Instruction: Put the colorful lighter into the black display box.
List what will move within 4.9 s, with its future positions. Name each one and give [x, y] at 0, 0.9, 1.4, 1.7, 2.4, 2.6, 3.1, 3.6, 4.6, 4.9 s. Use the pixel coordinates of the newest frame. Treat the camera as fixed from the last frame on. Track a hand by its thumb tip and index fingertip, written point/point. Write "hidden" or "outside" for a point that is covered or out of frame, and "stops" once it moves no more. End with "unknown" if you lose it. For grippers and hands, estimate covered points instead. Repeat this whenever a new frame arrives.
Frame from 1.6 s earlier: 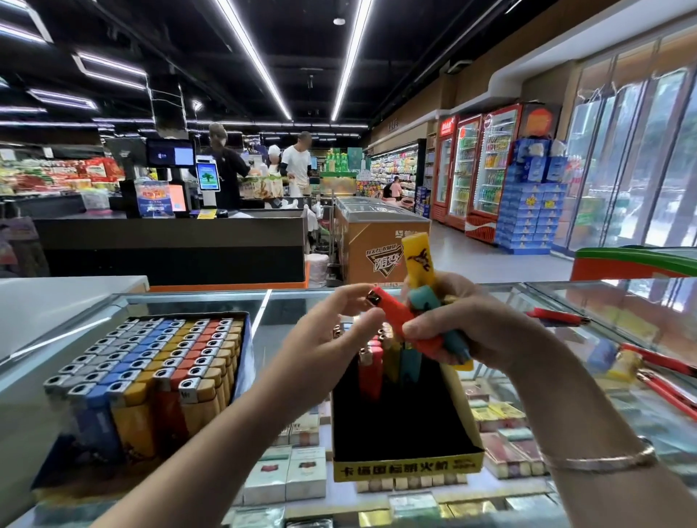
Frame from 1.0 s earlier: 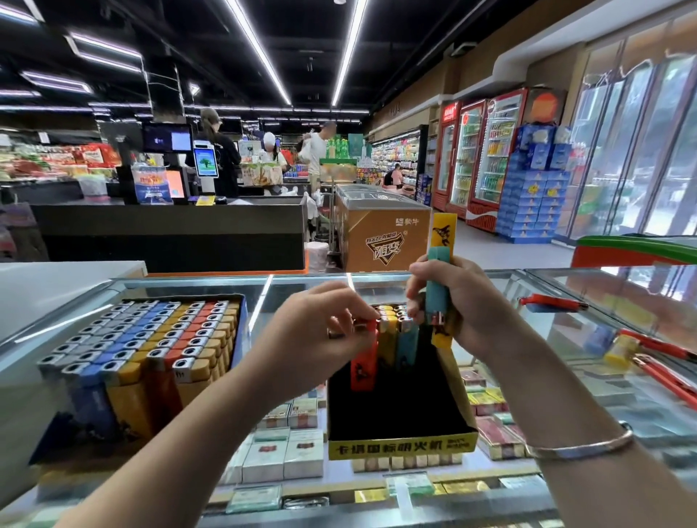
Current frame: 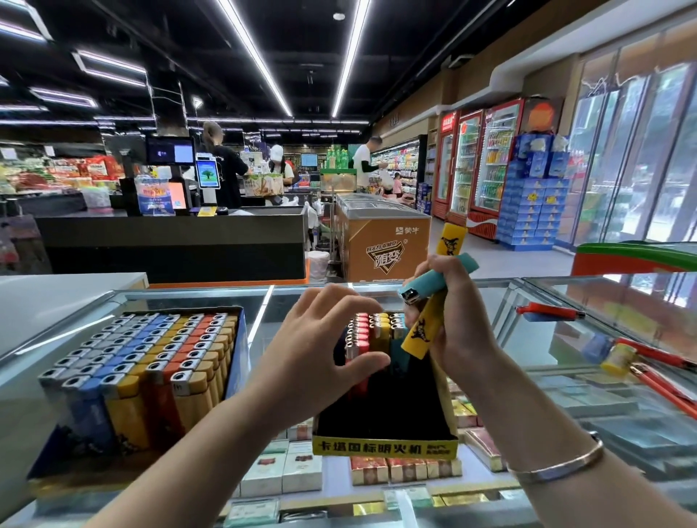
yellow lighter: [425, 324] [378, 308] [395, 343] [390, 349] [385, 348] [385, 348] [385, 348] [385, 348] hidden hidden
yellow lighter: [449, 250] [481, 254] [433, 272] [432, 274] [430, 272] [426, 272] [415, 265] [382, 291] [382, 351] [383, 366]
teal lighter: [439, 279] [474, 284] [437, 300] [436, 301] [437, 302] [435, 302] [432, 293] [407, 315] [432, 298] [430, 300]
left hand: [397, 362]/[390, 311] [390, 331]/[382, 304] [397, 339]/[401, 318] [390, 342]/[386, 323] [397, 357]/[392, 341] [396, 360]/[397, 334] [397, 329]/[396, 312] [379, 314]/[377, 282] [387, 332]/[405, 309] [388, 347]/[401, 326]
right hand: [422, 258]/[418, 273] [454, 263]/[448, 266] [413, 288]/[409, 294] [411, 287]/[408, 294] [412, 289]/[405, 296] [414, 286]/[400, 298] [404, 267]/[380, 286] [380, 290]/[349, 296] [414, 274]/[395, 297] [410, 277]/[393, 301]

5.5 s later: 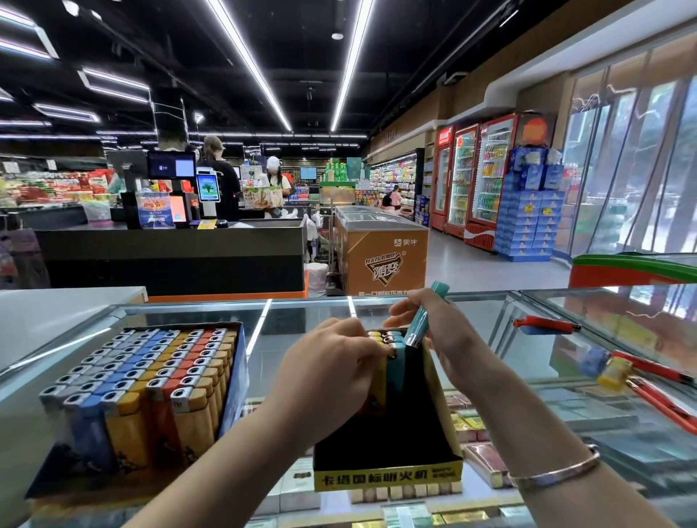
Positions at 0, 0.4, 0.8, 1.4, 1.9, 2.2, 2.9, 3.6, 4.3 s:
yellow lighter: [378, 378] [393, 377] stops
teal lighter: [425, 315] [420, 302] [385, 299] [397, 370] [396, 375] [397, 365] [412, 371] stops
red lighter: [546, 323] [546, 323] [546, 323] [546, 323] [546, 323] [546, 323] [546, 323] [521, 326] [513, 319]
blue lighter: [538, 330] [538, 330] [538, 330] [538, 330] [538, 330] [538, 330] [538, 330] [538, 330] [506, 318]
left hand: [385, 355]/[401, 343] [398, 354]/[401, 341] [361, 315]/[367, 306] [412, 350]/[420, 332] [409, 352]/[413, 347] [402, 374]/[414, 340] [411, 384]/[422, 335] stops
right hand: [407, 293]/[390, 318] [420, 264]/[376, 296] [408, 275]/[350, 295] [388, 332]/[393, 341] [390, 329]/[389, 338] [392, 326]/[390, 338] [530, 318]/[537, 310] [525, 332]/[531, 330] [528, 320]/[516, 311]

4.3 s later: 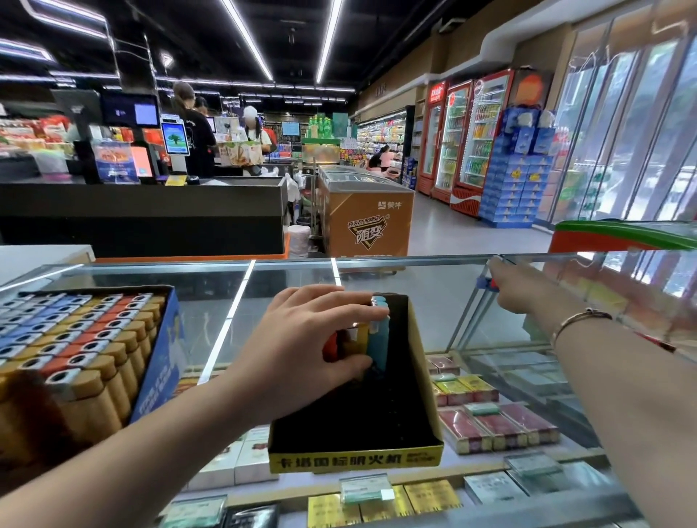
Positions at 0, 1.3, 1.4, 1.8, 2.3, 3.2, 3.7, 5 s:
red lighter: [493, 284] [269, 279] [262, 287] [282, 368] [299, 394] [291, 391] stops
blue lighter: [485, 283] [286, 244] [326, 247] [384, 261] [382, 261] [327, 265] [200, 264] [270, 334]
red lighter: hidden [388, 273] [405, 275] [417, 279] [415, 280] [393, 283] [386, 294] [391, 279]
left hand: [373, 357]/[390, 302] [331, 292]/[325, 236] [310, 295]/[313, 236] [315, 357]/[330, 314] [331, 383]/[349, 347] [343, 335]/[347, 272] [291, 269]/[284, 237] [295, 313]/[307, 301]
right hand: [509, 285]/[496, 276] [331, 236]/[332, 249] [354, 225]/[356, 245] [378, 231]/[380, 247] [376, 230]/[376, 248] [344, 241]/[356, 250] [344, 227]/[336, 263] [354, 282]/[366, 291]

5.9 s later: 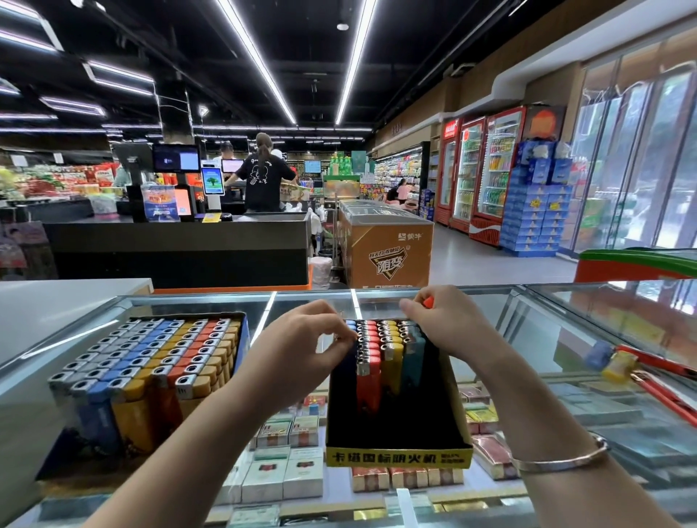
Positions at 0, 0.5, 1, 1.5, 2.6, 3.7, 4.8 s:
blue lighter: [347, 351] [346, 370] stops
red lighter: [428, 304] [407, 302] [368, 341] [366, 390] [364, 392] [394, 395] [394, 395]
yellow lighter: [621, 366] [621, 366] [621, 366] [621, 366] [621, 366] hidden [571, 320]
left hand: [356, 340]/[360, 337] [410, 354]/[396, 317] [359, 317]/[372, 285] [379, 366]/[394, 351] [372, 376]/[379, 360] [409, 387]/[414, 348] [406, 384]/[412, 346]
right hand: [396, 297]/[406, 312] [441, 245]/[398, 285] [387, 292]/[388, 306] [377, 317]/[383, 322] [377, 316]/[383, 322] [621, 373]/[622, 371] [548, 329]/[567, 338]

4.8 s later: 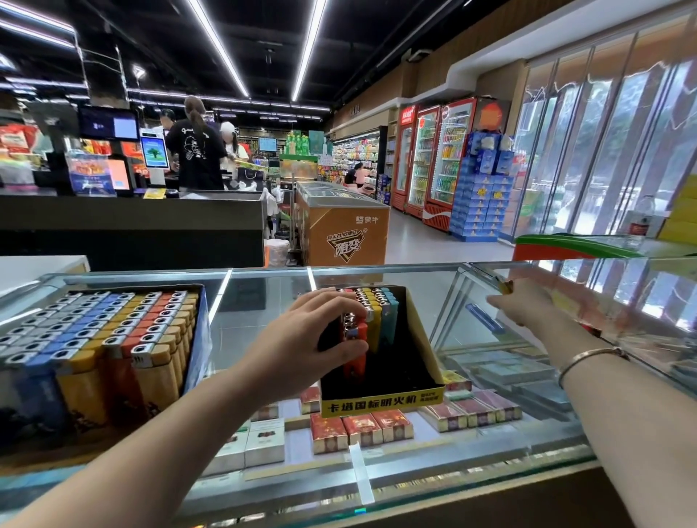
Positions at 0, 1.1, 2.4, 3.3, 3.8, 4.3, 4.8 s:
blue lighter: hidden hidden [367, 269] [400, 269] [393, 271] [367, 276] [313, 284]
yellow lighter: [506, 287] [532, 311] [390, 259] [420, 262] [421, 258] [398, 257] [395, 259]
red lighter: hidden hidden [344, 252] [345, 370] stops
red lighter: hidden hidden hidden [412, 297] [409, 292] [395, 285] [390, 299]
left hand: [365, 345]/[370, 313] [367, 346]/[374, 315] [334, 284]/[338, 272] [366, 351]/[372, 339] [371, 355]/[359, 351] [356, 302]/[347, 266] [328, 294]/[322, 256]
right hand: [488, 299]/[503, 306] [539, 324]/[548, 316] [351, 255]/[347, 238] [385, 255]/[393, 241] [385, 243]/[382, 246] [368, 253]/[367, 246] [361, 251]/[364, 252]

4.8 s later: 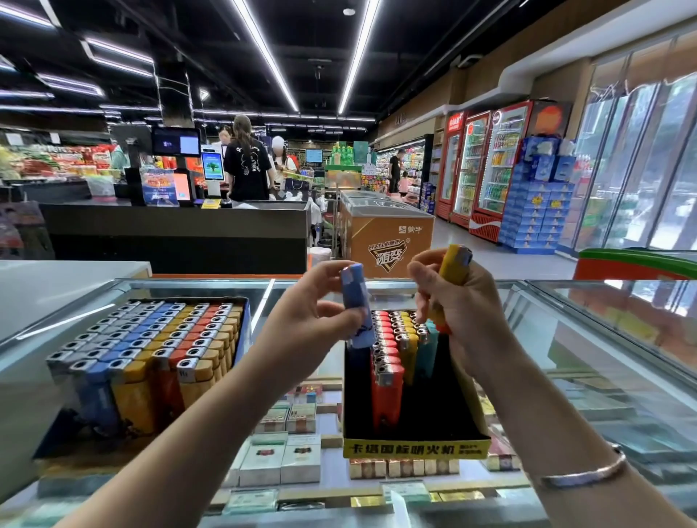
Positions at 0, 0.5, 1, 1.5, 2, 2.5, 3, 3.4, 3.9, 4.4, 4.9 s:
blue lighter: [357, 306] [355, 334] [358, 354] [358, 352] hidden hidden hidden hidden hidden hidden hidden
yellow lighter: [449, 283] [474, 286] [467, 290] [473, 272] [409, 293] [379, 313] [409, 319] [417, 362] [412, 367] stops
red lighter: [439, 322] [464, 321] [460, 324] [458, 310] [408, 299] [426, 309] [452, 314] [451, 314] [452, 305] [407, 311] [384, 333]
left hand: [372, 315]/[367, 274] [366, 347]/[367, 309] [374, 357]/[373, 333] [380, 321]/[386, 311] [399, 326]/[393, 315] [388, 324]/[388, 286] [418, 314]/[397, 289] [423, 343]/[425, 340] [417, 333]/[416, 348] [414, 316]/[428, 301] [410, 323]/[401, 310]
right hand: [408, 270]/[411, 271] [444, 261]/[447, 271] [438, 263]/[436, 276] [461, 242]/[447, 270] [368, 295]/[389, 294] [376, 302]/[371, 282] [431, 265]/[419, 295] [429, 266]/[419, 294] [454, 249]/[423, 291] [418, 261]/[376, 291] [434, 257]/[406, 299]

